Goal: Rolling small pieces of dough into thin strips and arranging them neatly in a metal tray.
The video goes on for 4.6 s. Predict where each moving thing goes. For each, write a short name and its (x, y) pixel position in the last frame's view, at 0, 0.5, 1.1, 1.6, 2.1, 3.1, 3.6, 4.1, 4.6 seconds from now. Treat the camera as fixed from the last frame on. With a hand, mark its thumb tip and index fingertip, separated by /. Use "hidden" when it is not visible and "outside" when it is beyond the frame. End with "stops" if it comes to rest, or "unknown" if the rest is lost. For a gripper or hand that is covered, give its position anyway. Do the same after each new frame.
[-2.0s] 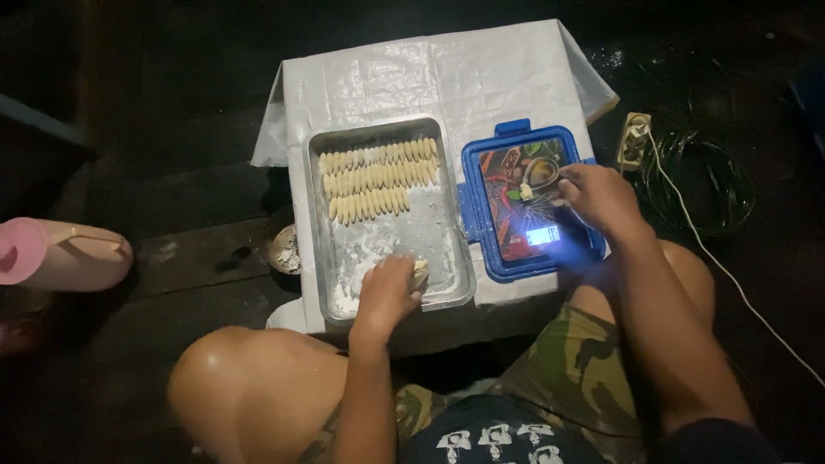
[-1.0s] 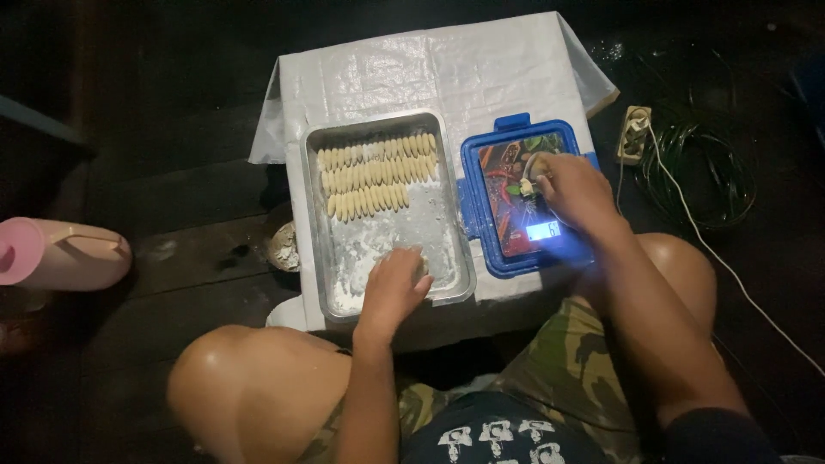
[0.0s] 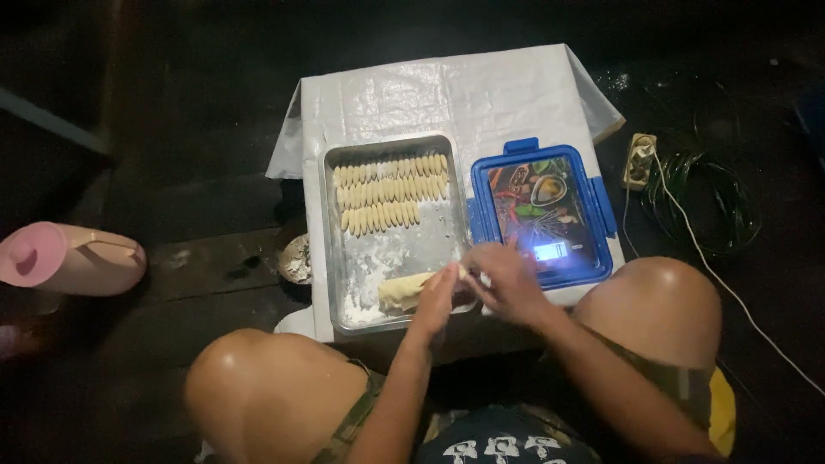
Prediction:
left hand: (455, 265)/(465, 268) (479, 281)/(484, 297) (439, 285)/(471, 254) (437, 278)/(474, 243) (429, 298)/(457, 251) (429, 299)/(462, 257) (457, 314)/(492, 265) (462, 313)/(481, 267) (475, 294)/(475, 255)
right hand: (466, 273)/(466, 262) (458, 281)/(462, 239) (455, 386)/(441, 293) (459, 303)/(503, 269) (455, 393)/(438, 302) (462, 381)/(450, 305) (478, 342)/(499, 267) (491, 316)/(502, 243) (462, 327)/(476, 250)

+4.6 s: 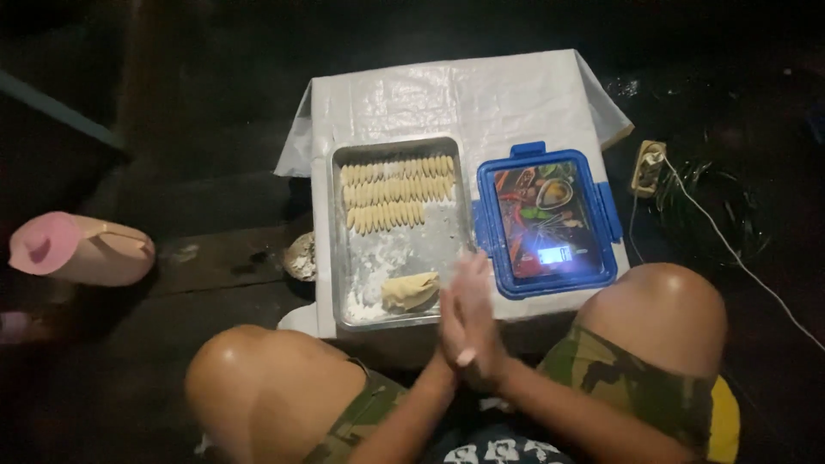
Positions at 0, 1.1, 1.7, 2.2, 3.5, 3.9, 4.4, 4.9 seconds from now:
large lump of dough: (410, 291) (410, 291) (410, 291) (410, 291) (410, 291) (410, 291) (402, 297) (392, 277)
small dough piece: hidden (438, 277) (427, 230) (420, 203) (424, 209) (413, 206) stops
left hand: (478, 294)/(478, 254) (407, 262)/(449, 245) (367, 258)/(382, 238) (374, 254)/(388, 237) (380, 257)/(392, 241) (374, 258)/(383, 243) (397, 264)/(396, 237) (404, 269)/(410, 254)
right hand: (463, 326)/(478, 250) (448, 293)/(451, 276) (445, 210)/(448, 210) (439, 208)/(437, 208) (442, 224)/(441, 216) (447, 289)/(430, 280) (423, 302)/(422, 295) (421, 282)/(415, 270)

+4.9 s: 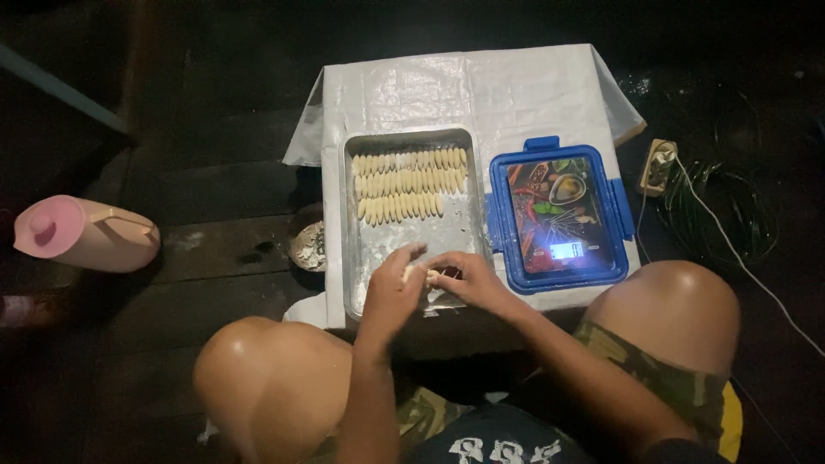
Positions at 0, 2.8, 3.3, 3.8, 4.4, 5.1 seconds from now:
right hand: (434, 280)/(428, 268) (432, 289)/(423, 272) (432, 288)/(424, 271) (432, 299)/(424, 278) (434, 290)/(433, 279) (430, 281)/(438, 278)

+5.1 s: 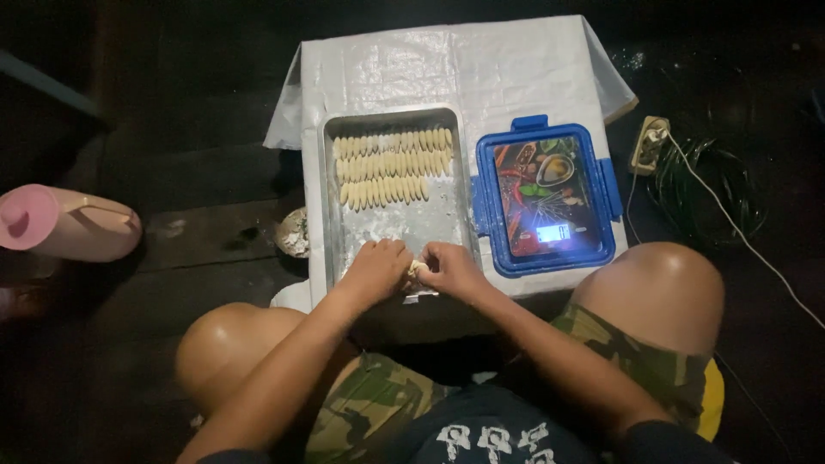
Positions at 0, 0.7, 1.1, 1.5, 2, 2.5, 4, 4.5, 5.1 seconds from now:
large lump of dough: (409, 272) (410, 265) (399, 269) (386, 275) stops
small dough piece: (419, 268) (473, 213) (472, 232) (451, 255) (476, 244) (538, 196) (544, 176) (539, 177) hidden
tiny dough scrap: hidden hidden hidden hidden (425, 251) hidden (420, 280) stops
left hand: (404, 278)/(401, 262) (407, 274)/(400, 258) (434, 259)/(426, 232) (445, 258)/(440, 263) (422, 258)/(414, 258) (419, 272)/(423, 271) (443, 375)/(434, 377) (462, 354)/(455, 355) (453, 244)/(479, 261)
right hand: (418, 270)/(427, 268) (480, 208)/(482, 205) (475, 232)/(474, 221) (454, 264)/(446, 247) (474, 252)/(473, 250) (550, 205)/(549, 191) (574, 184)/(572, 169) (546, 186)/(546, 173) (460, 251)/(459, 243)

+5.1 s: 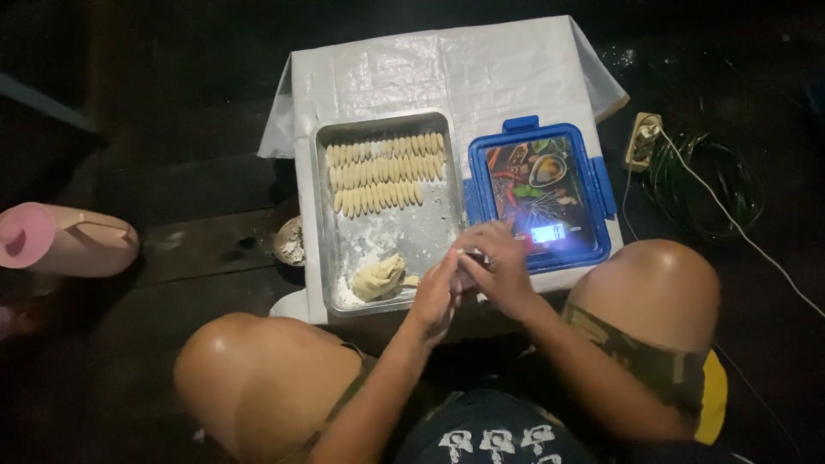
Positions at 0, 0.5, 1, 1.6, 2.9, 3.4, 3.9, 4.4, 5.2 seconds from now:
left hand: (449, 247)/(476, 264) (475, 280)/(480, 289) (400, 244)/(453, 230) (476, 279)/(484, 247) (475, 278)/(505, 237) (449, 297)/(465, 260) (426, 282)/(451, 237) (473, 294)/(493, 253) (397, 245)/(447, 236)
right hand: (456, 254)/(455, 246) (452, 268)/(444, 238) (437, 288)/(427, 261) (493, 290)/(509, 204) (486, 329)/(489, 268) (481, 352)/(485, 261) (474, 364)/(449, 285) (477, 352)/(459, 270) (460, 276)/(465, 247)

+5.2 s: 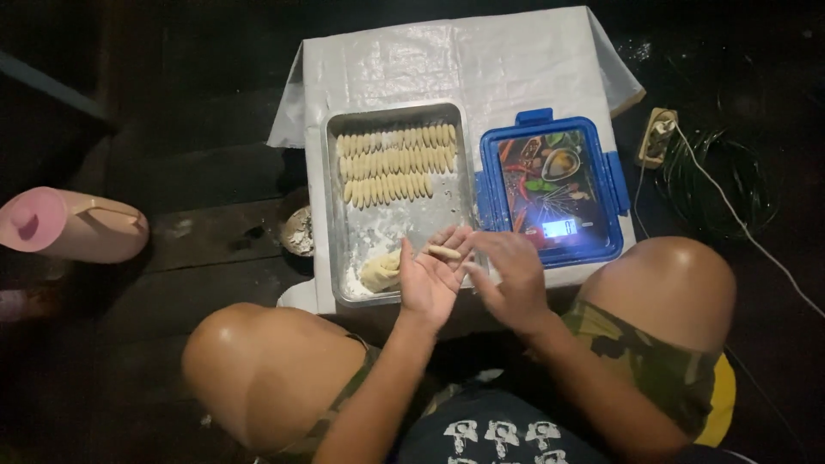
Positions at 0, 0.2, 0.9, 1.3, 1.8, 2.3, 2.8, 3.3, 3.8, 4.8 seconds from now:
large lump of dough: (382, 271) (382, 271) (382, 271) (382, 271) (382, 271) (382, 271) (382, 271) (382, 271) (388, 271) (402, 269)
small dough piece: (443, 253) (440, 253) (436, 206) (434, 184) (434, 186) stops
left hand: (399, 237)/(450, 228) (414, 238)/(454, 234) (390, 237)/(404, 221) (389, 236)/(403, 220) (394, 236)/(406, 221) (406, 237)/(405, 237) (365, 238)/(372, 230) (403, 254)/(402, 245) (382, 272)/(369, 257) (413, 277)/(402, 262)
right hand: (462, 268)/(467, 238) (443, 265)/(444, 246) (439, 187)/(443, 183) (435, 183)/(436, 176) (439, 199)/(441, 190) (509, 218)/(512, 209) (535, 247)/(528, 241) (444, 304)/(438, 293) (443, 279)/(437, 265) (402, 267)/(410, 266)

